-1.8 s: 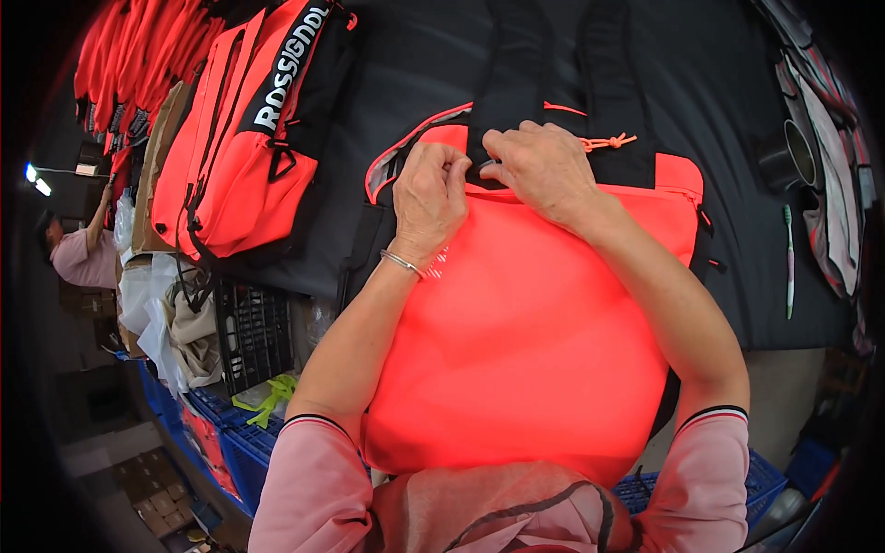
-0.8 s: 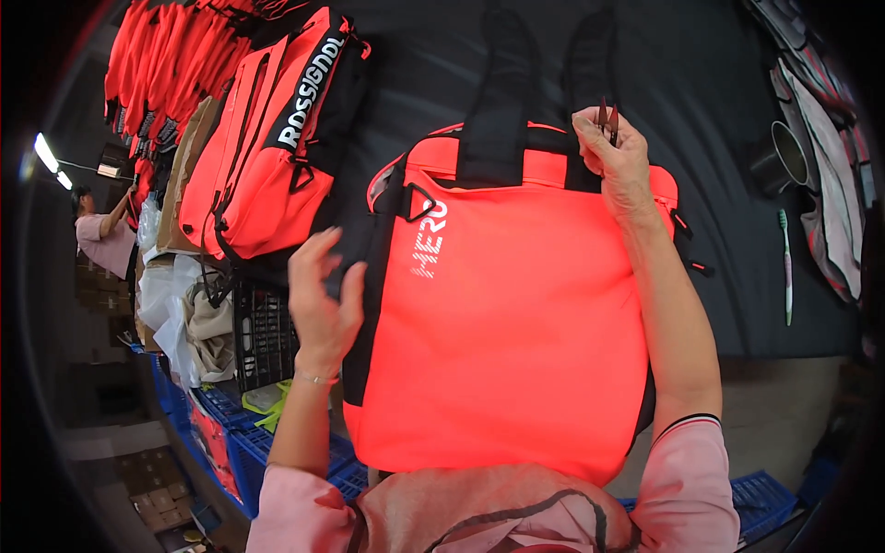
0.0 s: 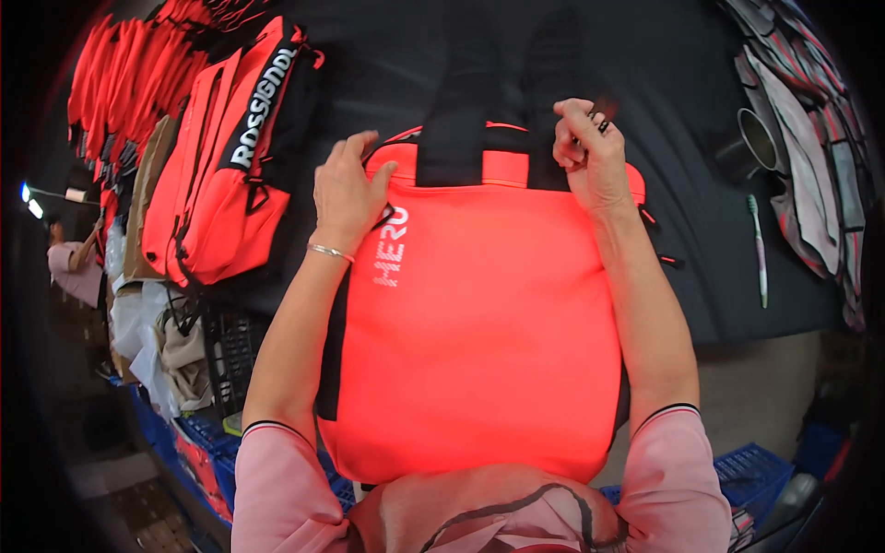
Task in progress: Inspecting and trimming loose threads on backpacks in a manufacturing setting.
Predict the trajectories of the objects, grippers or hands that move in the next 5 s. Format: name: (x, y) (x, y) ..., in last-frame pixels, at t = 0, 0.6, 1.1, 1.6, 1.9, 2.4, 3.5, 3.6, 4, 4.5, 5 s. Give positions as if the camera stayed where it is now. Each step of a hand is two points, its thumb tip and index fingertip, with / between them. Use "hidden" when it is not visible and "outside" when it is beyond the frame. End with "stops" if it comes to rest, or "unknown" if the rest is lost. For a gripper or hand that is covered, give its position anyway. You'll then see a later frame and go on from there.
neon red HERO backpack: (481, 297) (494, 310) (497, 311) (501, 308) (500, 309) (495, 310) (503, 315) (505, 315) (505, 317) (505, 314) (500, 308)
thread snips: (603, 116) (628, 140) (610, 135) (603, 124) (583, 94) (585, 96) (591, 229) (596, 226) (602, 169) (592, 167) (552, 193)
left hand: (392, 166)/(378, 136) (543, 283)/(551, 252) (546, 263)/(550, 227) (550, 261)/(550, 223) (550, 258)/(552, 226) (549, 264)/(553, 226) (520, 198)/(518, 191) (518, 198)/(513, 192) (525, 202)/(524, 197) (520, 197)/(518, 191) (508, 185)/(506, 186)
right hand: (565, 107)/(559, 113) (603, 131)/(622, 134) (581, 135)/(605, 142) (588, 129)/(604, 142) (567, 105)/(582, 119) (567, 105)/(581, 115) (605, 234)/(593, 202) (596, 228)/(593, 196) (597, 175)/(606, 161) (583, 174)/(599, 165) (559, 197)/(574, 186)

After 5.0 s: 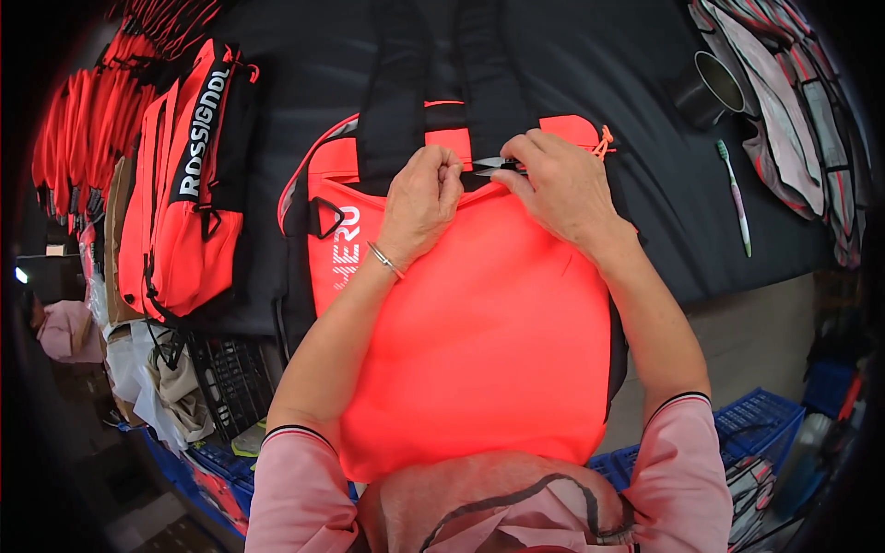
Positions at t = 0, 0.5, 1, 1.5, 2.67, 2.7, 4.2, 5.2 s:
neon red HERO backpack: (463, 293) (460, 294) (461, 289) (461, 293) (485, 273) (484, 270) (477, 305) (478, 289)
thread snips: (498, 166) (493, 169) (604, 124) (590, 116) (543, 37) (545, 37) (588, 298) (587, 199)
left hand: (452, 166)/(450, 167) (458, 172)/(456, 174) (538, 210)/(521, 166) (539, 232)/(528, 190) (450, 202)/(449, 152) (451, 201)/(448, 150) (511, 355)/(514, 335) (521, 298)/(511, 279)
right hand: (506, 169)/(522, 155) (500, 170)/(513, 154) (566, 141)/(588, 125) (558, 141)/(587, 117) (532, 47)/(556, 53) (540, 46)/(565, 52) (575, 294)/(596, 281) (582, 204)/(600, 188)

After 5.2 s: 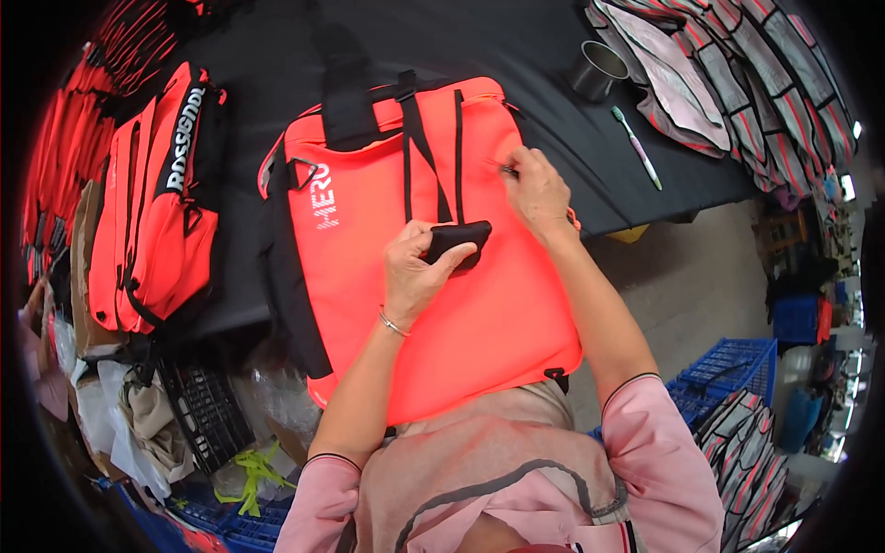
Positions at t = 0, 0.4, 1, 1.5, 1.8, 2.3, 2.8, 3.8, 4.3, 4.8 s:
neon red HERO backpack: (429, 249) (419, 255) (417, 249) (416, 250) (420, 258) (426, 269) stops
thread snips: (506, 169) (522, 246) (499, 247) (498, 251) (564, 232) (534, 297) (496, 403) (496, 284) (504, 309) (492, 317)
left hand: (466, 248)/(455, 236) (465, 256)/(461, 237) (466, 262)/(467, 240) (468, 268)/(470, 246) (456, 312)/(474, 301) (446, 336)/(417, 307) (431, 309)/(412, 289) (473, 339)/(461, 326) (473, 336)/(466, 335) (474, 337)/(453, 350)
right hand: (502, 173)/(515, 159) (510, 244)/(520, 239) (491, 254)/(508, 241) (493, 257)/(507, 250) (538, 239)/(547, 221) (510, 306)/(509, 301) (502, 399)/(477, 394) (466, 298)/(473, 280) (498, 319)/(507, 293) (497, 327)/(506, 307)

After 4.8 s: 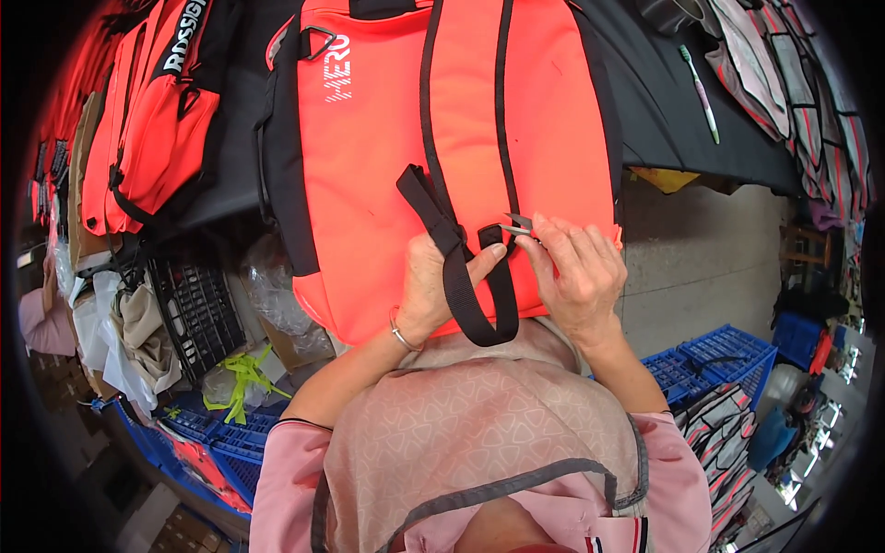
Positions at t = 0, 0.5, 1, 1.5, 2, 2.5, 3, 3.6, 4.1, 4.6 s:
thread snips: (523, 227) (520, 227) (532, 228) (533, 224) (524, 220) (574, 217) (494, 231) (565, 232) (517, 221) (537, 217)
left hand: (497, 248)/(471, 259) (497, 250)/(470, 260) (500, 244)/(496, 230) (499, 243)/(491, 239) (494, 244)/(485, 237) (500, 239)/(493, 233) stops
right hand: (526, 241)/(542, 218) (529, 240)/(540, 220) (522, 233)/(529, 217) (531, 234)/(547, 223) (524, 229)/(542, 221) (567, 215)/(551, 194) (508, 230)/(498, 209) (553, 260)/(561, 235) (524, 231)/(537, 211) (533, 227)/(540, 207)

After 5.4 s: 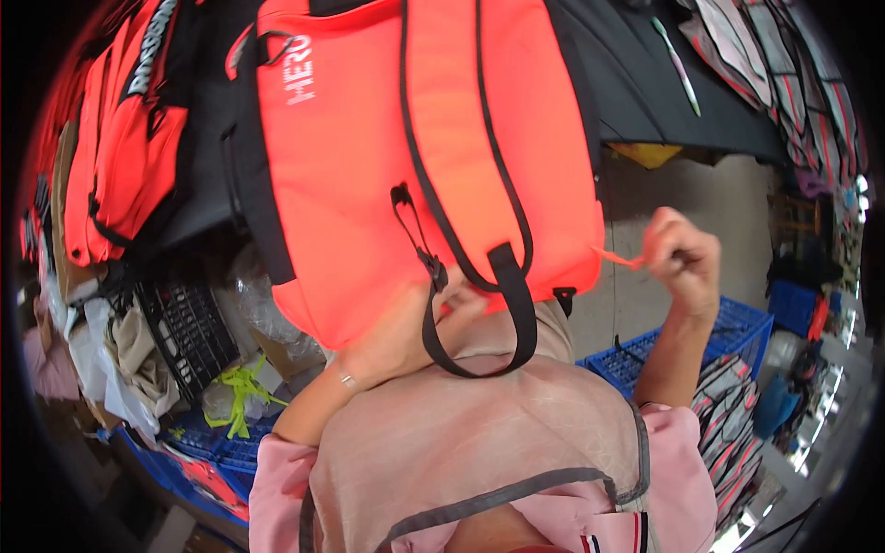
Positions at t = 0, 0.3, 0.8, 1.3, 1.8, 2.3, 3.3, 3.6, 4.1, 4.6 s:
neon red HERO backpack: (422, 159) (460, 164) (435, 130) (422, 137) (414, 131) (410, 134) (411, 117) (407, 117) (407, 118) (401, 107)
thread snips: (678, 257) (687, 231) (647, 177) (463, 5) (476, 33) outside (367, 4) (360, 4) (360, 7) outside
orange cord scrap: (621, 259) (717, 277) hidden hidden hidden hidden hidden hidden hidden hidden
left hand: (469, 314)/(474, 294) (362, 325)/(374, 272) (522, 285)/(537, 232) (508, 217)/(509, 201) (352, 56)/(347, 43) (349, 37)/(342, 29) outside/(332, 36) stops
right hand: (647, 266)/(651, 266) (683, 229)/(683, 222) (625, 159)/(621, 166) (463, 7)/(461, 1) (490, 30)/(470, 16) outside (368, 13)/outside (368, 8)/outside (371, 9)/outside outside

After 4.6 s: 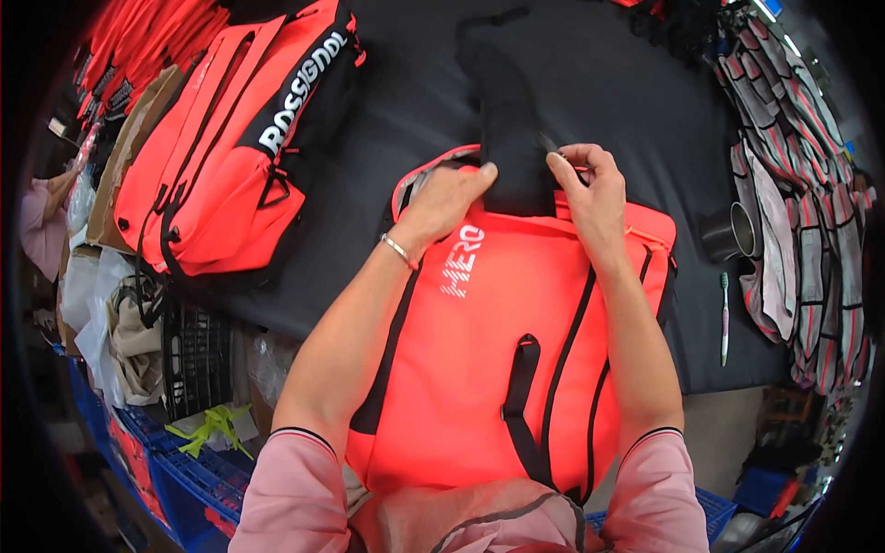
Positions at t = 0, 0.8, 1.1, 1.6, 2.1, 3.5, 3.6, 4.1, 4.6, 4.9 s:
neon red HERO backpack: (509, 325) (514, 379) (520, 384) (519, 373) (516, 372) (502, 372) (506, 382) (512, 381) stops
thread snips: (564, 158) (611, 318) (626, 363) (554, 360) (552, 421) (541, 448) (548, 450) (560, 435) (546, 415) (544, 419)
left hand: (492, 169)/(473, 204) (515, 187)/(516, 175) (541, 378)/(543, 331) (521, 425)/(530, 409) (520, 418)/(528, 403) (449, 476)/(446, 463) (459, 471)/(455, 458) (476, 473)/(469, 466) (496, 495)/(495, 474) (488, 470)/(497, 461)
right hand: (542, 164)/(563, 154) (552, 322)/(577, 273) (586, 369)/(597, 331) (534, 376)/(525, 373) (556, 427)/(563, 421) (518, 445)/(523, 438) (517, 453)/(525, 447) (532, 438)/(539, 432) (526, 418)/(534, 415) (526, 429)/(533, 423)

